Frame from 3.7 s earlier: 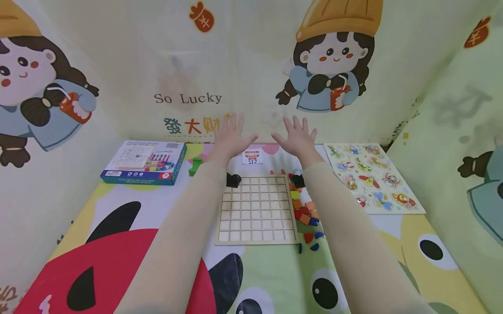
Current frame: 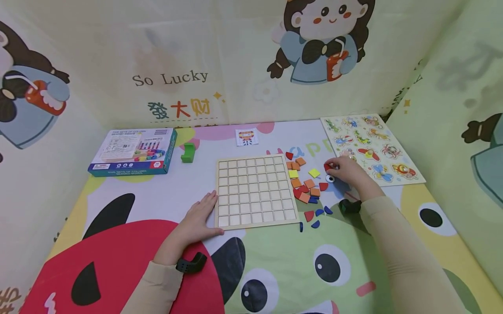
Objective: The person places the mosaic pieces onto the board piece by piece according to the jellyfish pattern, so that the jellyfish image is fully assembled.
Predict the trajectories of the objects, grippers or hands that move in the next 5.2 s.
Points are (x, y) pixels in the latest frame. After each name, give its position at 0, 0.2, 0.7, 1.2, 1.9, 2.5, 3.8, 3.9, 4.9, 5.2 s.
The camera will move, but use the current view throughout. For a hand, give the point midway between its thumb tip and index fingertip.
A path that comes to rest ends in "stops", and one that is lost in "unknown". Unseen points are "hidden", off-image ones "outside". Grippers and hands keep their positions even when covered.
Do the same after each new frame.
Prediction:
red quarter-circle mosaic piece: (328, 166) (328, 166) (302, 160) (276, 162) (272, 165) stops
orange square mosaic piece: (301, 161) (301, 161) hidden hidden hidden hidden (302, 165) (302, 165) (298, 156) (280, 155)
right hand: (327, 169) (328, 169) (300, 162) (273, 167) (270, 169) (279, 159) (303, 165) (304, 165) (299, 157) (282, 155)

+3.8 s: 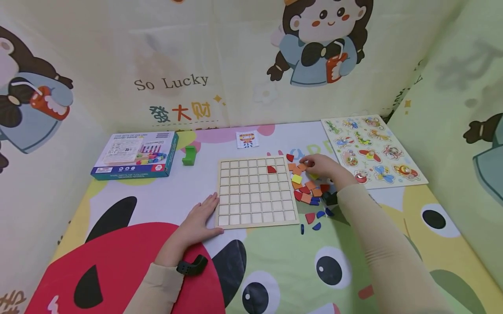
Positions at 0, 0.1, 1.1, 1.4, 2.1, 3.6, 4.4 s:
orange square mosaic piece: (303, 167) (302, 167) (298, 157) (281, 156) (264, 166) stops
right hand: (304, 167) (304, 166) (299, 159) (282, 157) (266, 167) (304, 164) (300, 173)

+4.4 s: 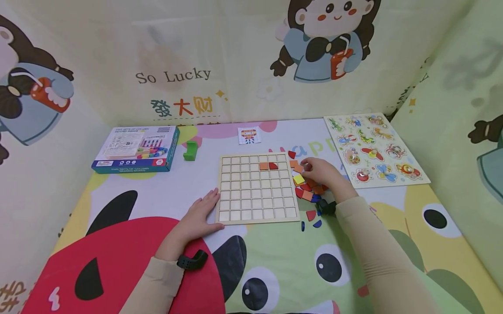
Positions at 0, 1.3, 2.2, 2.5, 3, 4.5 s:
orange square mosaic piece: (299, 169) (298, 167) (296, 165) (295, 166) (295, 166) (256, 165)
right hand: (301, 170) (298, 169) (299, 165) (297, 165) (296, 166) (257, 164)

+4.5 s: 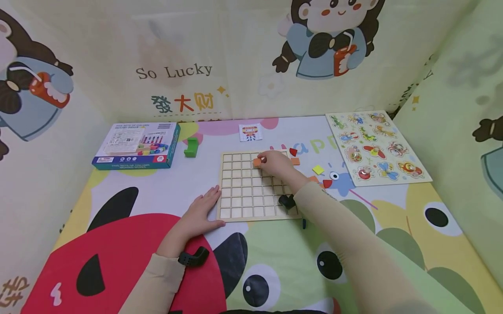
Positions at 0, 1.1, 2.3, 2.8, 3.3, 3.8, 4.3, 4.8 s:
orange square mosaic piece: (296, 161) (296, 161) (295, 162) (296, 161) (286, 153) (260, 155) (248, 161) (247, 163)
right hand: (258, 161) (287, 148) (298, 161) (298, 163) (288, 154) (261, 157) (249, 160) (248, 163)

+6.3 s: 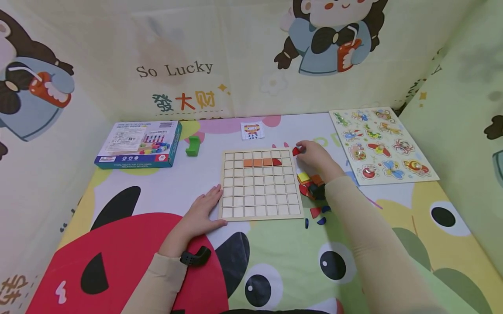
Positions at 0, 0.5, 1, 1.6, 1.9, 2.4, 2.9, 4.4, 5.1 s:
red quarter-circle mosaic piece: (296, 151) (298, 157) (298, 157) (299, 156) (303, 153) (299, 151) (249, 156) (238, 164) (239, 164)
right hand: (298, 151) (298, 157) (301, 158) (302, 156) (305, 154) (301, 152) (251, 156) (240, 163) (252, 153)

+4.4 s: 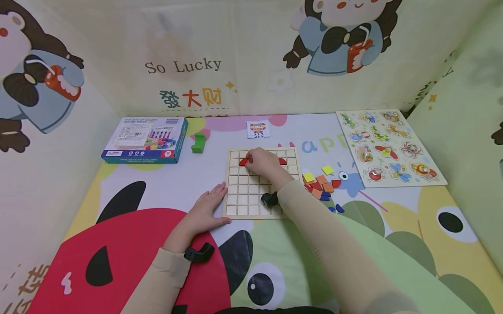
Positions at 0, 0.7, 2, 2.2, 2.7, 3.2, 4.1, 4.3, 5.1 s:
yellow square mosaic piece: (328, 169) (328, 169) (328, 169) (328, 169) (328, 168) (303, 158) (286, 169) stops
right hand: (246, 162) (258, 152) (332, 169) (331, 170) (331, 170) (306, 159) (288, 170) (288, 170) (313, 159)

